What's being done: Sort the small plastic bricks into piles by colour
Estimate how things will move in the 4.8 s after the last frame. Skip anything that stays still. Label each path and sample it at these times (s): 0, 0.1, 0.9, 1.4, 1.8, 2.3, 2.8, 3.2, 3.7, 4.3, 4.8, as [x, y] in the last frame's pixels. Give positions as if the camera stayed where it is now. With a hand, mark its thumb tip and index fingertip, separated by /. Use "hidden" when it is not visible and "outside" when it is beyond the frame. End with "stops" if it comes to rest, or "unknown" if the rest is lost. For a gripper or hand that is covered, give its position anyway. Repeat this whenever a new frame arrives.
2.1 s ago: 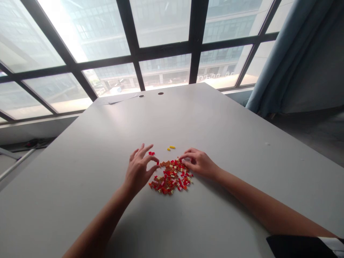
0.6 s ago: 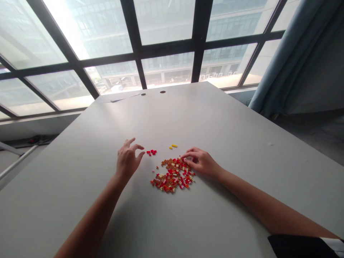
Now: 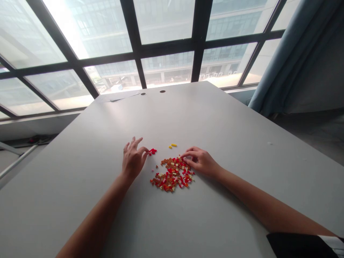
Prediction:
small red brick: hidden hidden [158, 175] [159, 174] [150, 152] hidden hidden hidden hidden hidden hidden
small red brick: hidden hidden hidden hidden hidden hidden [164, 173] [161, 164] [151, 152] hidden hidden
small red brick: hidden hidden hidden hidden hidden hidden hidden hidden hidden [167, 174] [148, 151]
left hand: [147, 152]/[147, 152] [147, 151]/[147, 152] [152, 164]/[153, 165] [157, 172]/[157, 174] [147, 151]/[148, 151] [162, 171]/[164, 170] [163, 174]/[165, 171] [157, 163]/[159, 163] [151, 152]/[152, 152] [164, 175]/[166, 174] [146, 151]/[147, 149]

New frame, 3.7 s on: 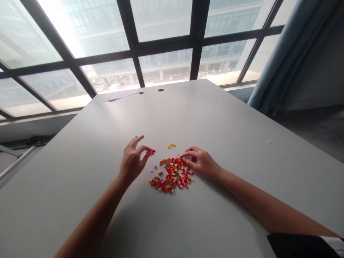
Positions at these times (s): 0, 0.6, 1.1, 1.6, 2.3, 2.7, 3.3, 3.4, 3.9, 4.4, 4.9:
small red brick: hidden [166, 174] [147, 151] [136, 154] hidden hidden hidden hidden hidden hidden hidden
small red brick: hidden hidden hidden hidden hidden [167, 169] [149, 151] [149, 152] hidden hidden hidden
small red brick: hidden hidden hidden hidden hidden hidden hidden hidden [167, 170] [151, 151] hidden
left hand: [149, 153]/[151, 152] [163, 175]/[165, 174] [144, 151]/[146, 150] [134, 154]/[133, 155] [161, 164]/[161, 163] [166, 171]/[167, 170] [147, 152]/[147, 150] [146, 151]/[147, 149] [165, 171]/[167, 170] [149, 151]/[151, 150] [150, 155]/[154, 153]
right hand: [185, 160]/[180, 159] [185, 160]/[180, 159] [184, 160]/[180, 159] [184, 160]/[180, 159] [182, 160]/[179, 159] [184, 160]/[179, 160] [183, 161]/[179, 161] [184, 161]/[180, 161] [184, 160]/[180, 161] [183, 161]/[180, 161] [177, 160]/[174, 160]

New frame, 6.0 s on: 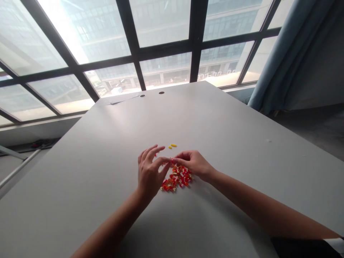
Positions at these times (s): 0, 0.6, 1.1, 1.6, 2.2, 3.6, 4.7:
small red brick: [171, 161] [150, 151] hidden hidden hidden hidden hidden
small red brick: hidden [173, 158] [169, 152] hidden hidden hidden hidden
left hand: [170, 161]/[171, 162] [149, 150]/[150, 148] [150, 152]/[151, 152] [146, 152]/[147, 152] [155, 160]/[157, 161] [159, 163]/[162, 163] [159, 164]/[162, 166]
right hand: [171, 161]/[172, 161] [175, 158]/[171, 159] [170, 153]/[168, 154] [180, 156]/[177, 156] [185, 163]/[177, 160] [174, 166]/[173, 166] [172, 168]/[170, 166]

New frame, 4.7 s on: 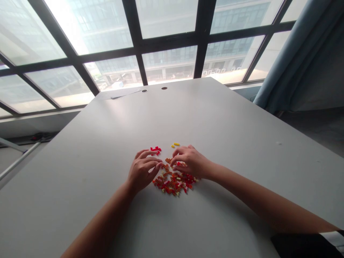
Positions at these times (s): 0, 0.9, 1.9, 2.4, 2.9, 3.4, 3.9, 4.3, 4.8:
small red brick: hidden hidden [178, 168] [173, 164] [153, 151] hidden hidden hidden hidden
small red brick: hidden hidden hidden hidden [183, 168] [178, 170] [175, 166] [154, 150] hidden
left hand: [161, 163]/[164, 166] [164, 166]/[170, 163] [171, 167]/[171, 167] [170, 164]/[169, 163] [154, 151]/[153, 149] [173, 168]/[173, 167] [171, 166]/[172, 166] [151, 151]/[151, 148] [171, 165]/[170, 164]
right hand: [174, 168]/[172, 166] [179, 163]/[174, 164] [179, 166]/[179, 167] [177, 164]/[177, 164] [186, 169]/[183, 169] [182, 170]/[180, 170] [182, 166]/[178, 162] [193, 165]/[189, 165] [191, 166]/[191, 166]

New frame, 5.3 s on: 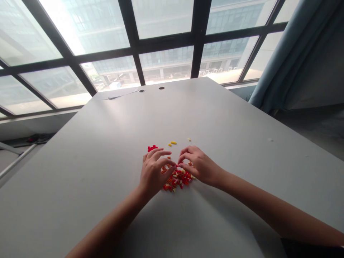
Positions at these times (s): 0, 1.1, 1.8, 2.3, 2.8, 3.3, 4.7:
small red brick: hidden [154, 182] [151, 151] hidden hidden hidden hidden
left hand: [174, 166]/[175, 166] [152, 182]/[153, 182] [148, 153]/[149, 153] [149, 157]/[149, 157] [155, 166]/[156, 167] [157, 168]/[158, 169] [152, 167]/[153, 168]
right hand: [179, 165]/[179, 165] [184, 169]/[181, 171] [192, 165]/[189, 164] [190, 170]/[185, 170] [190, 167]/[190, 168] [189, 168]/[186, 168] [183, 163]/[181, 165]

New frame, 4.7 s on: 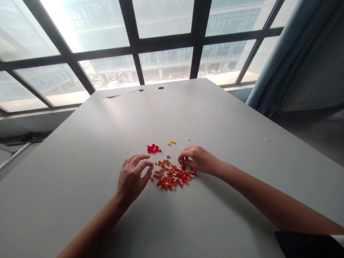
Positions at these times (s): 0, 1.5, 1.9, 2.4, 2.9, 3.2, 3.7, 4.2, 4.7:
small red brick: hidden hidden hidden hidden hidden hidden [162, 179] [163, 177] [154, 147]
left hand: [151, 165]/[152, 166] [159, 180]/[161, 181] [160, 177]/[161, 177] [159, 180]/[159, 181] [159, 179]/[158, 180] [159, 181]/[160, 180] [159, 178]/[160, 180] [161, 177]/[162, 178] [153, 146]/[154, 146]
right hand: [182, 162]/[180, 164] [188, 171]/[186, 172] [189, 170]/[186, 171] stops

